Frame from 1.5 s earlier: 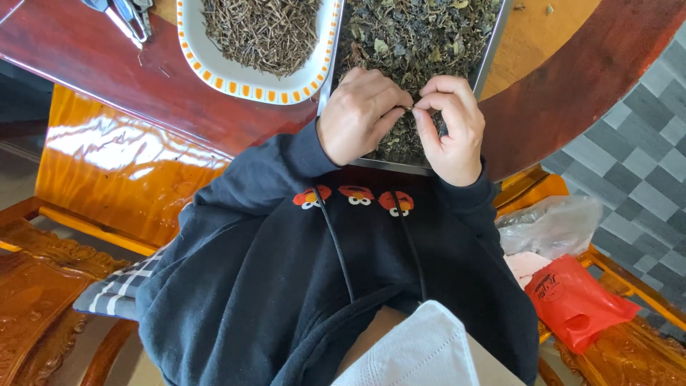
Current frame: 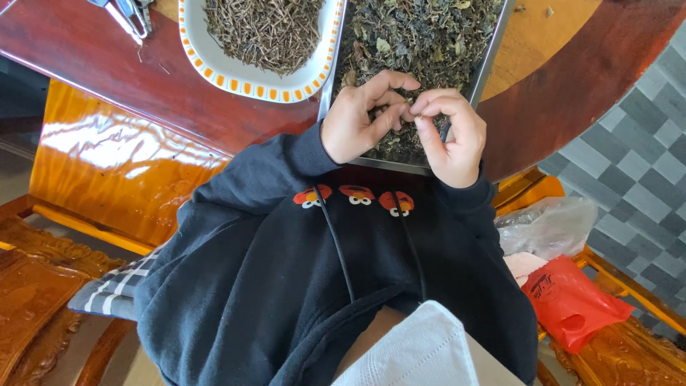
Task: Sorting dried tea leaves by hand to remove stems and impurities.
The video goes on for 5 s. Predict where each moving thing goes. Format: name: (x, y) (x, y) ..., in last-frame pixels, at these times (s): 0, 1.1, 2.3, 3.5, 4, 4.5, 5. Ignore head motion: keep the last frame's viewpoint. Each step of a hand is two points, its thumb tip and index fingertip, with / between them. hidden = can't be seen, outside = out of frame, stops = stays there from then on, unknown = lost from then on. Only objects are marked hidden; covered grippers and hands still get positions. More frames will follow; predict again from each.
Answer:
left hand: (405, 108)/(415, 85) (375, 99)/(385, 99) (378, 106)/(383, 97) (373, 100)/(369, 70) (390, 105)/(383, 100) (385, 96)/(382, 96) (386, 98)/(380, 99)
right hand: (421, 113)/(425, 115) (418, 98)/(419, 92) (413, 81)/(413, 86) (397, 101)/(402, 108) (435, 20)/(429, 22) (444, 28)/(442, 33) (436, 40)/(436, 47)

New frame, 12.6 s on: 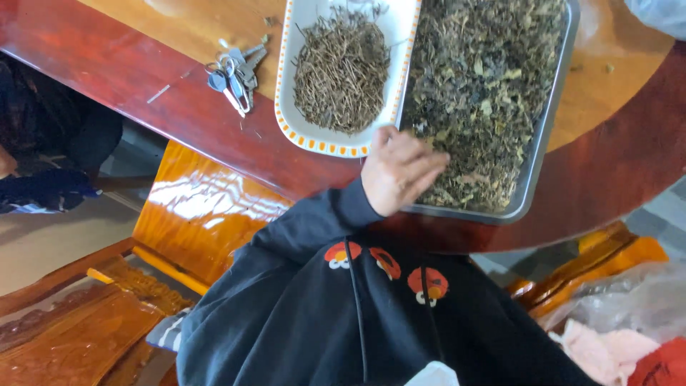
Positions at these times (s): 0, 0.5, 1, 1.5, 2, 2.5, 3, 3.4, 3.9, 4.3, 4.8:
small dried tea sprig: hidden hidden hidden hidden hidden hidden hidden (488, 136) (449, 169) hidden hidden
left hand: (443, 165)/(446, 161) (372, 99)/(378, 88) (447, 147)/(441, 134) (438, 151)/(436, 143) (431, 129)/(439, 110) (420, 118)/(437, 99) (426, 133)/(416, 143) (439, 154)/(420, 149) (452, 172)/(453, 171) (449, 184)/(439, 187) (454, 243)/(437, 233)

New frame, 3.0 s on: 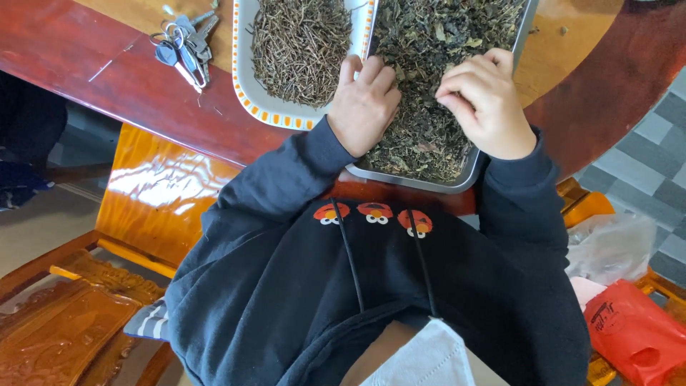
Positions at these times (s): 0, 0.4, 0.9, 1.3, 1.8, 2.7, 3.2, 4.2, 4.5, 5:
small dried tea sprig: hidden (458, 88) (420, 125) hidden hidden hidden hidden hidden hidden hidden
thin tea stem with leaf: hidden hidden hidden hidden hidden (445, 97) (414, 127) hidden hidden hidden
left hand: (396, 90)/(387, 101) (410, 111)/(391, 107) (423, 127)/(424, 126) (420, 138)/(411, 142) (427, 200)/(411, 192) (411, 139)/(412, 136) (410, 134)/(413, 131) (372, 104)/(378, 104) (307, 79)/(289, 68) (400, 150)/(401, 142)
right hand: (438, 88)/(442, 98) (456, 74)/(460, 68) (424, 129)/(424, 81) (509, 43)/(502, 35) outside (451, 82)/(447, 85) (417, 120)/(416, 122) (445, 112)/(441, 105) (475, 89)/(474, 86) (407, 76)/(425, 45)

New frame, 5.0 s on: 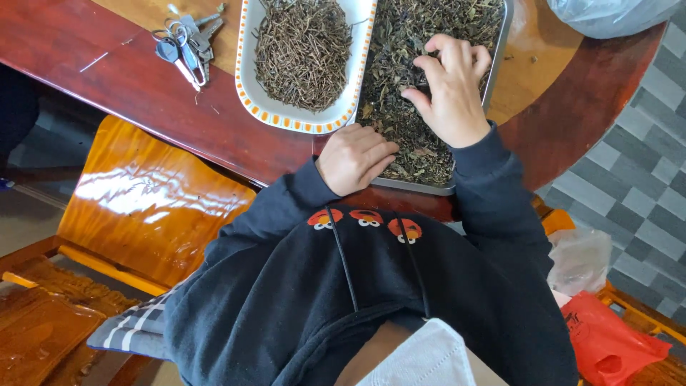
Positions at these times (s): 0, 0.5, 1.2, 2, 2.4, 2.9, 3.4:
handful of dried tea leaves: hidden hidden hidden hidden (419, 53) (411, 107) (417, 120)
right hand: (401, 90)/(419, 63) (417, 118)/(424, 117) (439, 99)/(450, 82) (417, 50)/outside (407, 72)/(409, 24) (410, 147)/(404, 86) (463, 89)/(447, 79)

